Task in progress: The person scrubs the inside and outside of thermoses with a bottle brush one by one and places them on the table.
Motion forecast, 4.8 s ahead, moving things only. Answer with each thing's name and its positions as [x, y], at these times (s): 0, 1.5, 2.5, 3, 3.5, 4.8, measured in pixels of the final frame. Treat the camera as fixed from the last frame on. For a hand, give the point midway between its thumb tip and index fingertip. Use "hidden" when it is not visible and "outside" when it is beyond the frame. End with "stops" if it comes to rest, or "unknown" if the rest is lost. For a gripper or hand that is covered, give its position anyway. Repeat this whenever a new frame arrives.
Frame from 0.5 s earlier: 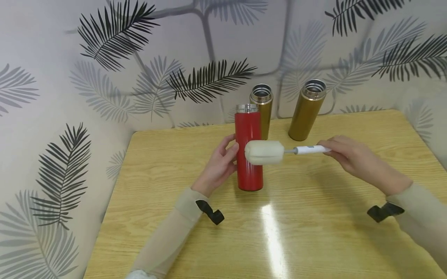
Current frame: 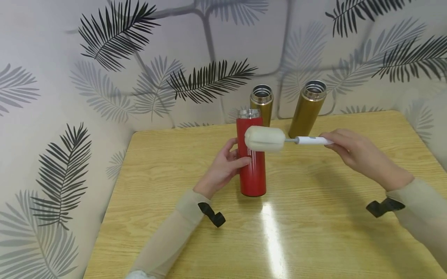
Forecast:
red thermos: [251, 154] [238, 138] [249, 154] [251, 152] stops
white sponge bottle brush: [301, 140] [295, 169] [302, 142] [303, 135] [298, 153] [301, 149]
left hand: [247, 147] [234, 136] [246, 146] [245, 146] [242, 144] [241, 143]
right hand: [317, 144] [309, 164] [317, 147] [314, 143] [311, 155] [314, 150]

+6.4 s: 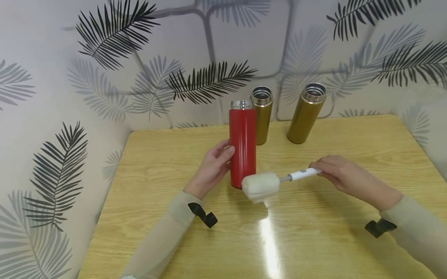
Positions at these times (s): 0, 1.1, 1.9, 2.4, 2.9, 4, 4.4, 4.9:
red thermos: [242, 144] [248, 153] [238, 141] [245, 151] [250, 159] [239, 144] [236, 143] [220, 134]
white sponge bottle brush: [294, 176] [304, 137] [298, 170] [300, 150] [302, 139] [295, 171] [295, 179] [296, 167]
left hand: [237, 144] [245, 152] [235, 144] [238, 150] [246, 156] [236, 145] [236, 145] [223, 136]
right hand: [308, 169] [315, 143] [310, 166] [313, 152] [315, 141] [307, 169] [308, 174] [310, 166]

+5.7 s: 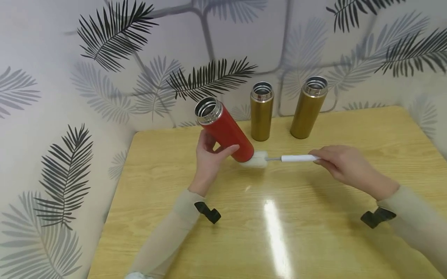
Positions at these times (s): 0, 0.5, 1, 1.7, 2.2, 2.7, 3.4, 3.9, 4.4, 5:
red thermos: [225, 130] [229, 129] [232, 131] [188, 128] [152, 132] stops
white sponge bottle brush: [291, 158] [285, 160] [285, 158] [304, 155] [307, 158] [304, 160] [305, 157] [321, 159] [336, 158] [349, 151]
left hand: [229, 133] [231, 132] [233, 133] [193, 132] [162, 134] [158, 136] [155, 139] [181, 144] [218, 132] [248, 118]
right hand: [304, 156] [301, 159] [299, 157] [319, 160] [323, 160] [321, 161] [325, 158] [341, 149] [356, 143] [365, 131]

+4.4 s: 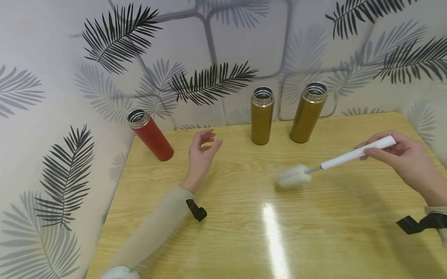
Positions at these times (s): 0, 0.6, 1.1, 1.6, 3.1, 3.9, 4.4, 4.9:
white sponge bottle brush: [335, 162] [348, 155] [355, 155] [354, 155] [344, 154] [349, 115] [329, 97] [304, 97]
short gold thermos: [261, 116] [261, 116] [261, 116] [262, 116] [256, 152] [255, 156] stops
left hand: [219, 135] [248, 121] [257, 114] [260, 114] [255, 149] [254, 152] stops
right hand: [355, 147] [364, 136] [370, 132] [370, 132] [359, 132] [379, 96] [370, 73] [330, 70]

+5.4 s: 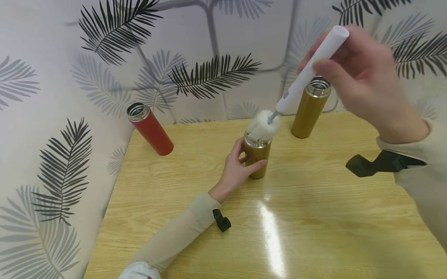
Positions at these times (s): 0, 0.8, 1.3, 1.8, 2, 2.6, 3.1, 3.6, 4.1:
white sponge bottle brush: [290, 97] [271, 107] [270, 108] [268, 120] [268, 126] [276, 119] [272, 128] [277, 121] [288, 111]
right hand: [304, 67] [276, 81] [272, 89] [266, 108] [267, 116] [278, 104] [273, 116] [277, 108] [294, 90]

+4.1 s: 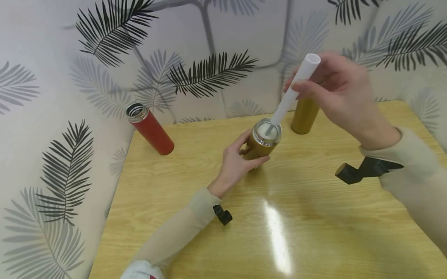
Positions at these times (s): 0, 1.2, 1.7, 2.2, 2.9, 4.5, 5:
white sponge bottle brush: [284, 107] [304, 90] [315, 86] [313, 85] [310, 83] [327, 88] [320, 84]
short gold thermos: [261, 145] [250, 136] [250, 138] [246, 141] [252, 145] [243, 136] [243, 138]
left hand: [262, 144] [253, 137] [251, 140] [245, 144] [249, 145] [244, 134] [248, 135]
right hand: [289, 85] [330, 59] [345, 51] unknown

